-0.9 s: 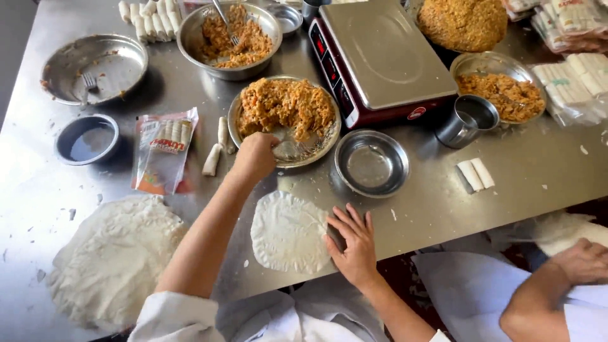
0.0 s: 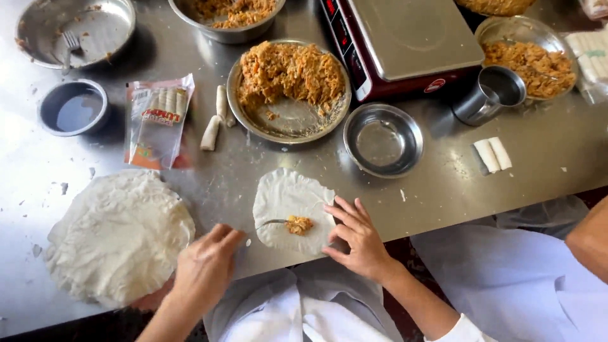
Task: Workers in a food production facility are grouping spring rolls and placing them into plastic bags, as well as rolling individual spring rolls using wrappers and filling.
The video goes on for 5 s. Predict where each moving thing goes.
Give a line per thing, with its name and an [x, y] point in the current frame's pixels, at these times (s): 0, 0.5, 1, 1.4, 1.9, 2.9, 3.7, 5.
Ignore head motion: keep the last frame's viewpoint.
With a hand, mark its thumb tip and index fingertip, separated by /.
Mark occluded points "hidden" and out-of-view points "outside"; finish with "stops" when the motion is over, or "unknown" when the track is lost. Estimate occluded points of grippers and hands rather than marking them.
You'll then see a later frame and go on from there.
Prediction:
metal fork: [266, 224] [264, 141] [269, 114] stops
white spring roll wrapper: [294, 211] [294, 214] [295, 193] [288, 205] [290, 201] [293, 197] [290, 194] [233, 151]
left hand: [234, 243]/[246, 240] [242, 161]/[251, 161] [294, 197]/[307, 173] [276, 225]/[287, 209] [277, 226]/[284, 219] [291, 221]/[302, 210] [281, 205]/[282, 202] [192, 250]/[180, 227]
right hand: [319, 250]/[331, 240] [314, 242]/[317, 241] [301, 193]/[311, 191] [299, 216]/[300, 212] [294, 222]/[285, 218] [315, 205]/[310, 202] [297, 202]/[297, 191] [240, 158]/[237, 152]

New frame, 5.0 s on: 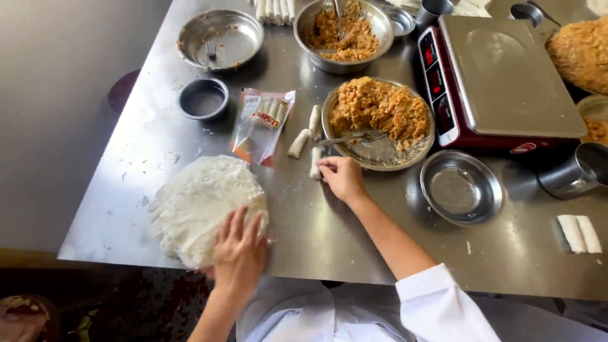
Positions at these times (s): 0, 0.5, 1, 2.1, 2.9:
metal fork: [351, 139] [351, 139] [351, 139] [328, 117] [312, 229]
white spring roll wrapper: [209, 207] [214, 207] [360, 219] [352, 234] [352, 232]
left hand: [264, 237]/[261, 214] [242, 224]/[249, 229] [357, 266]/[371, 256] [305, 134]/[309, 129] [286, 226]/[310, 224]
right hand: [319, 170]/[317, 164] [260, 233]/[255, 201] [394, 249]/[393, 240] [326, 233]/[339, 191] [359, 293]/[378, 234]

